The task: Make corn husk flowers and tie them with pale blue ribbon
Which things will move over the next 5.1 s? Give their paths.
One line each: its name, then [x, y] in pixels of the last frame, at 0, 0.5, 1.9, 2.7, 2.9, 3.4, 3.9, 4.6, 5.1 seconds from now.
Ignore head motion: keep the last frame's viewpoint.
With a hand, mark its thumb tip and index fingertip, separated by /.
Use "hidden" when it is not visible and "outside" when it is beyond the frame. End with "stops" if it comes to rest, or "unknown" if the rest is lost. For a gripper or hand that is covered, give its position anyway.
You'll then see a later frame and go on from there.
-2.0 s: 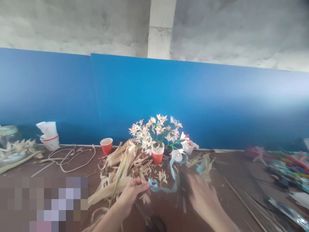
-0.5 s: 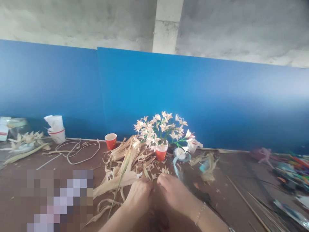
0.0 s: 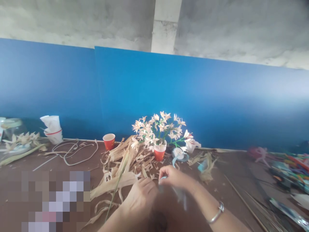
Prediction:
corn husk flower on a thin stem: hidden hidden [149, 185] [152, 186] [152, 188] [152, 196] [150, 195] [149, 188] [147, 179]
pale blue ribbon: [178, 191] [173, 187] [181, 170] [181, 173] [181, 174] [180, 172] [180, 173] [181, 171] [169, 178]
left hand: [157, 192]/[156, 198] [151, 181]/[156, 180] [148, 178]/[150, 179] [151, 183]/[154, 183] [152, 183]/[155, 183] [152, 184]/[154, 186] [149, 185]/[152, 190] [150, 182]/[151, 184] [148, 174]/[147, 178]

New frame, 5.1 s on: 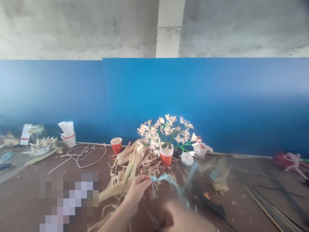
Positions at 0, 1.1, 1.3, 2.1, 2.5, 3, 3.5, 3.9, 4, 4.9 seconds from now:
corn husk flower on a thin stem: [154, 185] [151, 181] [151, 181] [156, 188] [156, 186] [158, 188] [156, 188] [156, 189] [156, 190] [155, 195]
pale blue ribbon: [177, 186] [170, 181] [169, 180] [178, 185] [176, 185] [175, 184] [174, 184] [175, 185] stops
dark-handled scissors: [159, 224] [184, 213] [180, 210] [160, 195] [159, 192] [158, 192] [158, 192] [159, 193] [159, 193] [158, 190]
left hand: [154, 180]/[154, 184] [147, 174]/[145, 172] [146, 174]/[145, 174] [149, 178]/[149, 178] [150, 177]/[149, 177] [151, 179]/[150, 178] [150, 178]/[149, 178] [152, 180]/[150, 181] stops
right hand: [165, 219]/[163, 217] [184, 223]/[173, 205] [177, 217]/[169, 201] [158, 205]/[158, 192] [158, 200]/[157, 192] [156, 199]/[154, 189] [155, 196]/[153, 190] [154, 198]/[153, 192] [154, 197]/[154, 192] [155, 198]/[156, 194]

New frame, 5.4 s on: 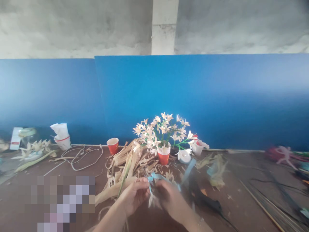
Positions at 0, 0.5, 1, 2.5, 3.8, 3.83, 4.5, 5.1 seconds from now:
corn husk flower on a thin stem: [152, 197] [152, 196] [154, 196] [154, 203] [153, 207] [153, 207] [151, 207] [150, 207]
right hand: [154, 194]/[153, 192] [156, 198]/[158, 195] [159, 197]/[158, 193] [159, 199]/[157, 197] [159, 201]/[158, 198] [159, 201]/[158, 199] [157, 202]/[159, 200] [156, 202]/[156, 198]

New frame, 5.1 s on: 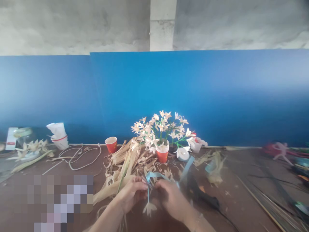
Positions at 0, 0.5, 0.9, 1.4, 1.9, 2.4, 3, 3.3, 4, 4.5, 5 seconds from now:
corn husk flower on a thin stem: [149, 205] [147, 194] [154, 191] [154, 197] [156, 203] [157, 195] [154, 201] [153, 198] [150, 190] stops
pale blue ribbon: [175, 182] [182, 177] [175, 185] [175, 186] [173, 182] [173, 182] [175, 184] [174, 183] [175, 187] [173, 186] [186, 172]
dark-handled scissors: [156, 190] [162, 185] [159, 203] [157, 211] hidden hidden hidden hidden [156, 211] stops
black hot glue gun: [202, 195] [202, 195] [202, 195] [202, 195] [202, 195] [202, 195] [202, 195] [202, 195] [196, 190] [186, 185] [174, 186]
left hand: [149, 188]/[146, 187] [143, 178]/[141, 178] [145, 178]/[145, 181] [150, 179]/[147, 185] [154, 183]/[149, 188] [150, 175]/[150, 185] [154, 180]/[151, 189] [155, 185]/[153, 187] [153, 180]/[152, 182] [155, 183]/[154, 183] [156, 184]/[155, 184]
right hand: [154, 200]/[155, 195] [161, 195]/[160, 188] [158, 215]/[154, 200] [157, 221]/[150, 201] [155, 186]/[153, 196] [154, 188]/[156, 192] [152, 191]/[152, 195] [153, 187]/[152, 194] [212, 198]/[203, 187] [182, 186]/[180, 183] [173, 188]/[175, 193]

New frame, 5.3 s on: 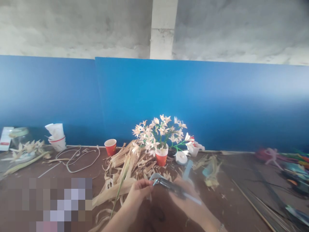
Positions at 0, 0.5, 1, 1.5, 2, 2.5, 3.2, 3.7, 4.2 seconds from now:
pale blue ribbon: [185, 176] [185, 176] [186, 175] [185, 175] [185, 175] [173, 188] [173, 190] [175, 191] [177, 185]
black hot glue gun: [173, 188] [173, 188] [173, 188] [172, 189] [172, 190] [181, 187] [192, 194] [202, 200] [202, 200]
right hand: [173, 191]/[174, 196] [172, 191]/[173, 196] [170, 191]/[174, 198] [172, 192]/[175, 198] [171, 192]/[173, 199] [181, 189]/[180, 188] [185, 190]/[179, 185] [192, 167]/[187, 166] unknown

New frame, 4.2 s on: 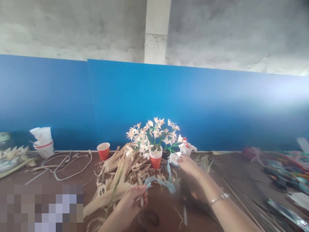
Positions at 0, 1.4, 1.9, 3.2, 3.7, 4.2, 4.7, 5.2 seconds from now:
corn husk flower on a thin stem: [141, 197] [142, 207] [142, 208] [144, 204] [144, 198] [144, 192] [144, 186] [140, 182]
pale blue ribbon: [170, 186] [154, 178] [153, 179] [154, 178] [154, 178] [162, 182] [159, 182] [161, 181]
left hand: [147, 188]/[146, 189] [150, 195]/[148, 199] [150, 195]/[149, 201] [149, 204]/[154, 204] [148, 199]/[152, 205] [146, 198]/[150, 204] [144, 190]/[142, 196] [147, 184]/[148, 188]

